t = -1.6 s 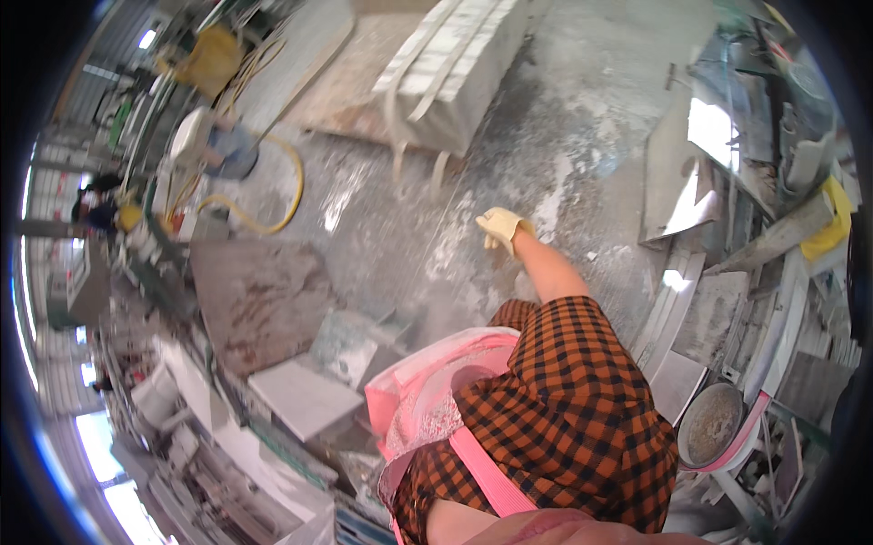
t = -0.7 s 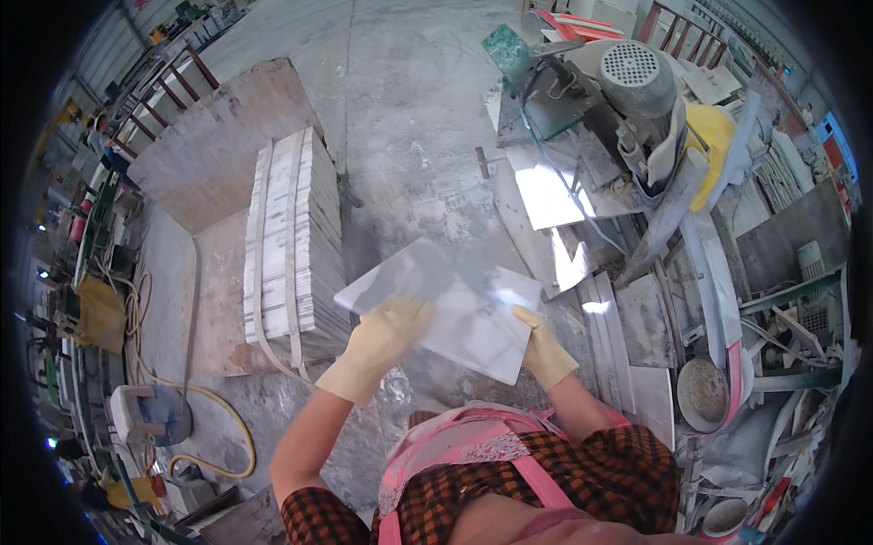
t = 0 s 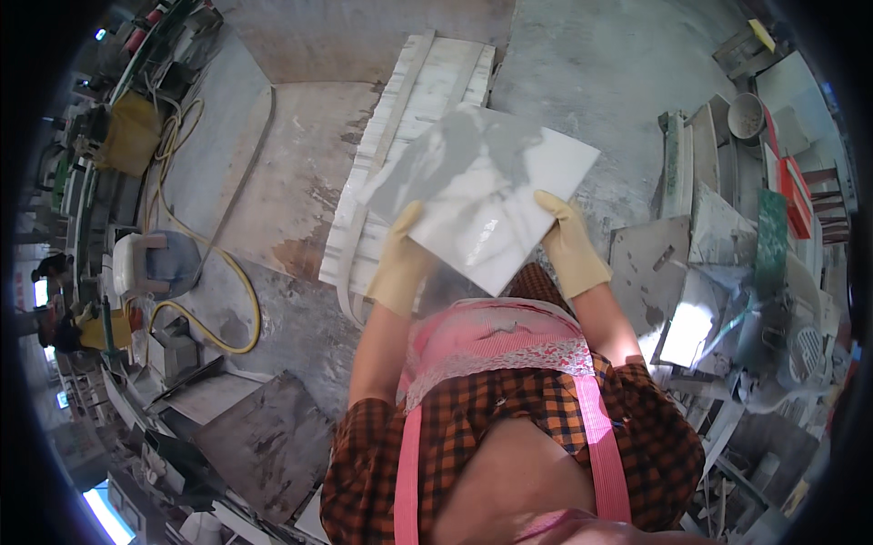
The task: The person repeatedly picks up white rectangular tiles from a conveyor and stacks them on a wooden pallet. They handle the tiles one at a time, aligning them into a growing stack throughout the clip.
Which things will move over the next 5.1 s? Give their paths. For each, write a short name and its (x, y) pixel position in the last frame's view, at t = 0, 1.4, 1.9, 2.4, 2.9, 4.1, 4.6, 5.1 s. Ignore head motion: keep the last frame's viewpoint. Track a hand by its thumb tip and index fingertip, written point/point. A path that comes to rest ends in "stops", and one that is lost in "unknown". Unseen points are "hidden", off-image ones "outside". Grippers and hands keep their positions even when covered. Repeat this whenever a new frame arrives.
white marble tile with grey wet streaks: (480, 193) (428, 35) (466, 17) outside (450, 9) (452, 13) (445, 4) (458, 1)
left hand: (413, 202)/(435, 192) outside/(427, 4) outside (401, 89)/(383, 83) (401, 106)/(397, 105) (399, 106)/(399, 110) (407, 112)/(391, 106) (399, 214)/(386, 219)
right hand: (542, 196)/(540, 175) (488, 34)/(475, 42) outside outside outside outside outside (536, 86)/(542, 89)

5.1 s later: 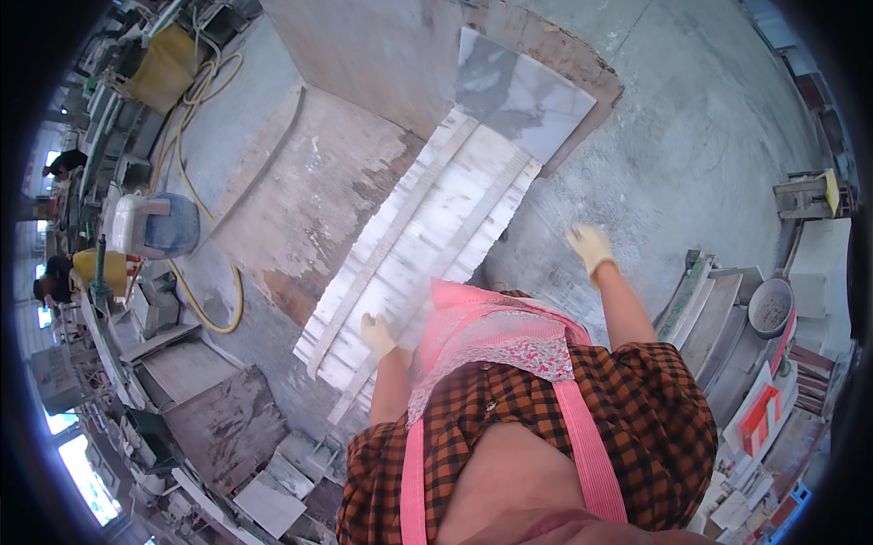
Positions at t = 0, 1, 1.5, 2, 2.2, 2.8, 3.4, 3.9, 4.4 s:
left hand: (379, 315)/(368, 310) (375, 367)/(370, 367) (407, 304)/(391, 302) (414, 309)/(400, 309) (416, 314)/(404, 315) (431, 320)/(421, 321) (430, 327)/(418, 328) (437, 352)/(430, 353) (437, 356)/(425, 360)
right hand: (566, 234)/(572, 236) (585, 147)/(594, 136) (571, 97)/(575, 97) (571, 98)/(576, 96) (571, 98)/(577, 95) (575, 94)/(581, 93) stops

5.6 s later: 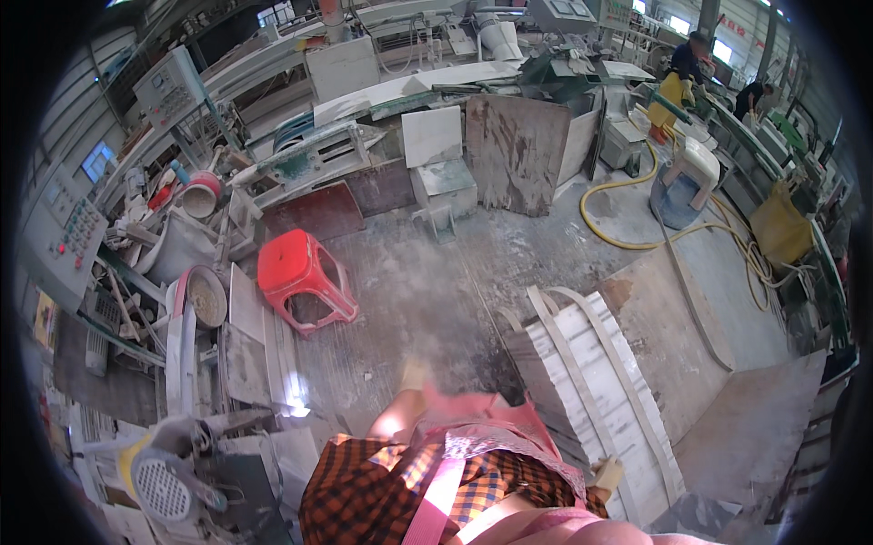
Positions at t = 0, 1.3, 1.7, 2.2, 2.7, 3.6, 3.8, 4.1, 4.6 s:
white marble tile with grey wet band: (344, 106) (344, 106) (355, 83) (343, 94) (336, 103) (363, 66) (417, 80) (553, 193) (635, 433)
left hand: (420, 361)/(417, 362) (313, 199)/(313, 203) (347, 113)/(349, 115) (349, 113)/(349, 115) (349, 114)/(350, 115) (377, 62)/(380, 61) (426, 64)/(432, 62) (555, 180)/(568, 179) (650, 401)/(645, 424)
right hand: (606, 453)/(601, 457) (481, 277)/(482, 289) (451, 273)/(451, 281) (447, 206)/(450, 219) (401, 219)/(398, 230) (419, 315)/(414, 314) (427, 356)/(427, 349) (488, 379)/(493, 364) (591, 476)/(599, 467)

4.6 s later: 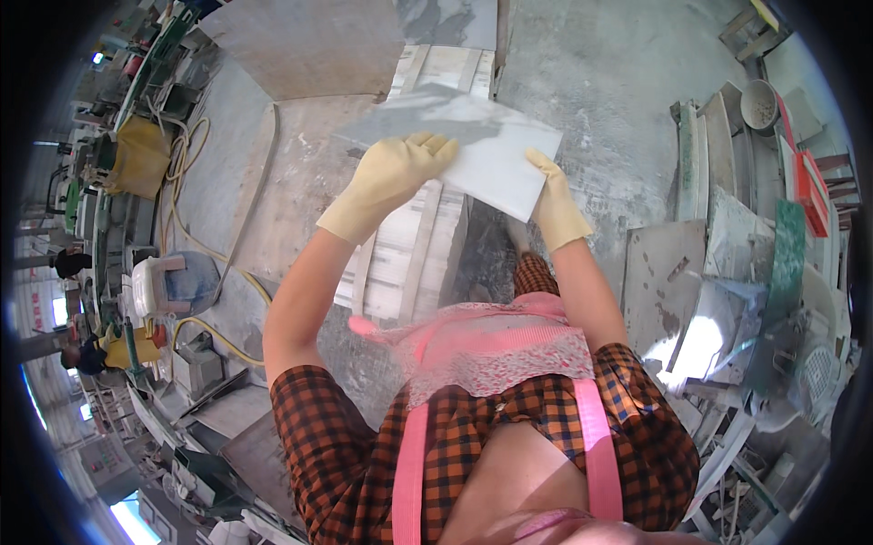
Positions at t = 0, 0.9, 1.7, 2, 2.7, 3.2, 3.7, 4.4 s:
white marble tile with grey wet band: (457, 143) (435, 49) (455, 14) stops
left hand: (422, 158)/(448, 142) (419, 36)/(431, 30) (391, 293)/(384, 295) (516, 410)/(516, 407) (549, 487)/(546, 485) outside outside outside
right hand: (529, 146)/(507, 144) (478, 52)/(464, 59) (505, 58)/(486, 69) (465, 121)/(459, 137) (355, 363)/(366, 367) (333, 498)/(340, 493) (442, 408)/(447, 400) (434, 485)/(437, 478)

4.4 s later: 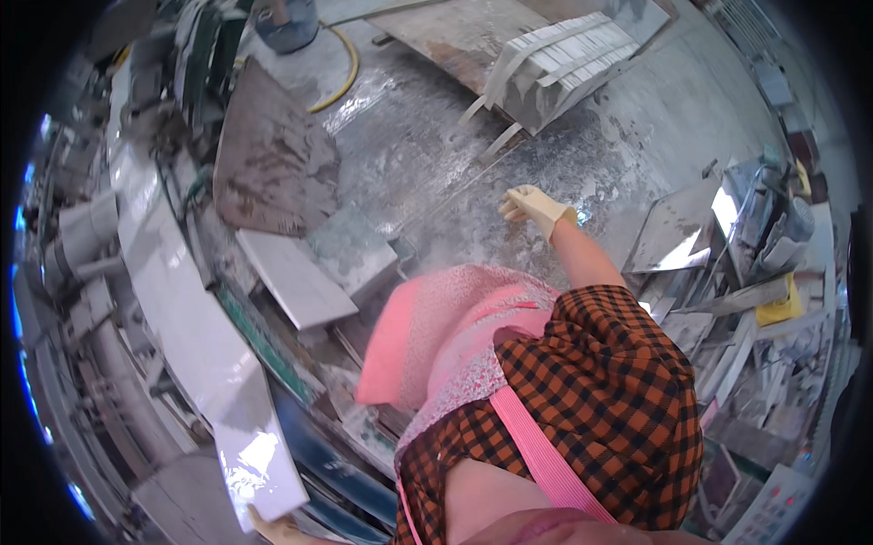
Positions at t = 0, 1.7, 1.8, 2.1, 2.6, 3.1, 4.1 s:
white marble tile with grey wet corner: (256, 450) (654, 50) (653, 44) (633, 25) (622, 16) (626, 13) (635, 10)
left hand: (243, 505)/(249, 494) (632, 34)/(629, 33) (633, 30)/(631, 29) (617, 8)/(612, 9) (613, 2)/(607, 3) outside (593, 197)/(589, 200)
right hand: (508, 192)/(503, 200) (681, 82)/(676, 81) (677, 73)/(673, 74) (655, 44)/(650, 44) (640, 39)/(632, 40) (641, 39)/(634, 41) (580, 20)/(567, 23)

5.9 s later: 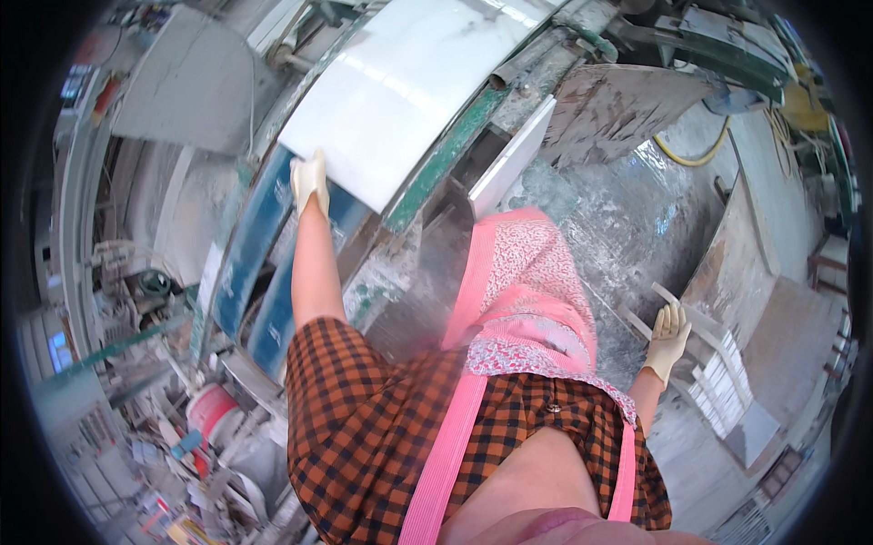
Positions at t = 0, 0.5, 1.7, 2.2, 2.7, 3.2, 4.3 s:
plain white marble tile: (366, 125) (345, 109) (665, 447) (690, 468) (740, 438) (748, 426) (753, 425)
left hand: (317, 143)/(310, 153) (268, 123)/(293, 124) (689, 443)/(687, 456) (717, 449)/(716, 444) (754, 422)/(749, 419) (759, 419)/(756, 416) (768, 426)/(761, 420)
right hand: (691, 323)/(679, 308) (680, 308)/(668, 295) (629, 476)/(637, 456) (660, 496)/(662, 488) (724, 463)/(724, 456) (729, 446)/(730, 436) (730, 443)/(728, 435)

